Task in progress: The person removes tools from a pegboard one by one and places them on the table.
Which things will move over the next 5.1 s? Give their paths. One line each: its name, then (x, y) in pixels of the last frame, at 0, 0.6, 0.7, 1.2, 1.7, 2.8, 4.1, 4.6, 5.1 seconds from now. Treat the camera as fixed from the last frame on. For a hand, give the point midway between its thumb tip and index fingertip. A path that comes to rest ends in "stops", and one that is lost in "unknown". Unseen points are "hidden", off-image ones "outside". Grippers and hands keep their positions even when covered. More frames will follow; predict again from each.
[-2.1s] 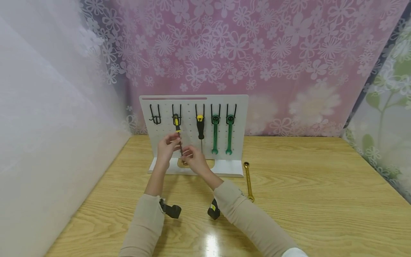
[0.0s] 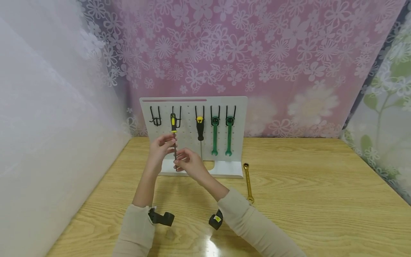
thin file with black and yellow handle: (175, 141) (173, 141) (173, 141) (173, 140) (183, 140) (229, 147) (256, 161) (256, 166) (255, 170)
left hand: (179, 137) (177, 136) (177, 136) (177, 135) (187, 135) (233, 145) (261, 160) (260, 164) (260, 168)
right hand: (180, 158) (177, 157) (176, 157) (177, 157) (188, 158) (234, 165) (261, 179) (262, 182) (262, 186)

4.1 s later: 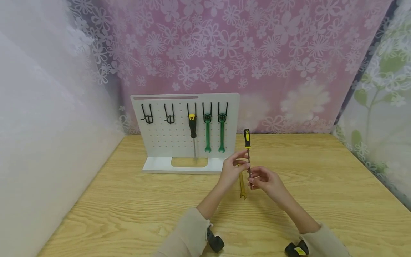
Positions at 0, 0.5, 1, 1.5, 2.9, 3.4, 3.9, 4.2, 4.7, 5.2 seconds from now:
thin file with black and yellow handle: (249, 158) (248, 162) (247, 166) (247, 170) (248, 179) stops
left hand: (253, 156) (252, 161) (252, 164) (252, 168) (253, 178) (253, 179) (253, 180) (253, 182) (253, 185) (254, 181)
right hand: (253, 175) (254, 179) (254, 182) (254, 186) (255, 189) (255, 187) stops

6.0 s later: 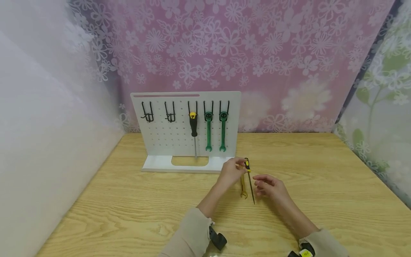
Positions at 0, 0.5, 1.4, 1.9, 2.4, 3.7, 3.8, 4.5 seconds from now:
black screwdriver with yellow cap: (195, 133) (195, 133) (195, 133) (195, 133) (195, 135) (195, 139) stops
left hand: (250, 165) (246, 160) (196, 136) (198, 138) (199, 138) (200, 140) stops
right hand: (258, 179) (254, 172) (214, 147) (201, 149) (201, 153) (203, 159) (203, 159) (202, 163)

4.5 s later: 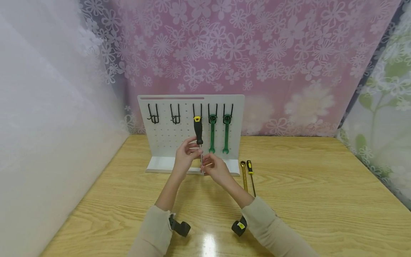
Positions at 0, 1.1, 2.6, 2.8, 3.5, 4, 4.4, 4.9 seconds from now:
black screwdriver with yellow cap: (200, 143) (202, 145) (249, 152) (253, 154) (259, 160) (260, 163) (261, 166) (262, 170)
left hand: (204, 143) (207, 143) (252, 149) (256, 151) (262, 156) (263, 159) (264, 162) (265, 168)
right hand: (206, 164) (208, 166) (252, 172) (256, 173) (264, 179) (265, 181) (266, 182) (267, 185)

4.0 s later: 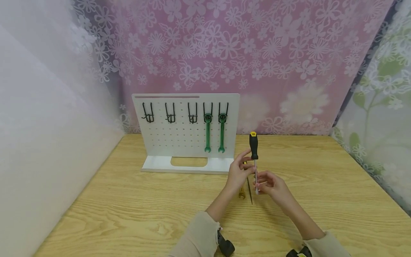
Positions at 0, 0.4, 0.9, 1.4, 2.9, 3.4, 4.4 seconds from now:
black screwdriver with yellow cap: (255, 161) (256, 165) (259, 169) (260, 175) (258, 181) stops
left hand: (258, 158) (259, 161) (260, 166) (259, 172) (259, 180) stops
right hand: (260, 180) (261, 181) (262, 184) (262, 188) stops

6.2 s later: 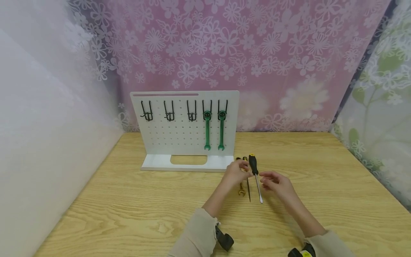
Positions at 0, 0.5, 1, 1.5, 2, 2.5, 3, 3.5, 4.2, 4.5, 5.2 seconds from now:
green combination wrench: (207, 131) (207, 131) (207, 131) (207, 131) (209, 132) (209, 134) (209, 136) (209, 138) (210, 139) (210, 139) (225, 141)
left hand: (254, 168) (242, 158) (214, 134) (211, 129) (212, 129) (212, 128) (212, 129) (211, 131) (212, 132) (213, 132) (228, 134)
right hand: (265, 175) (254, 165) (234, 148) (217, 139) (214, 141) (214, 143) (214, 145) (215, 146) (215, 148) (215, 148) (229, 151)

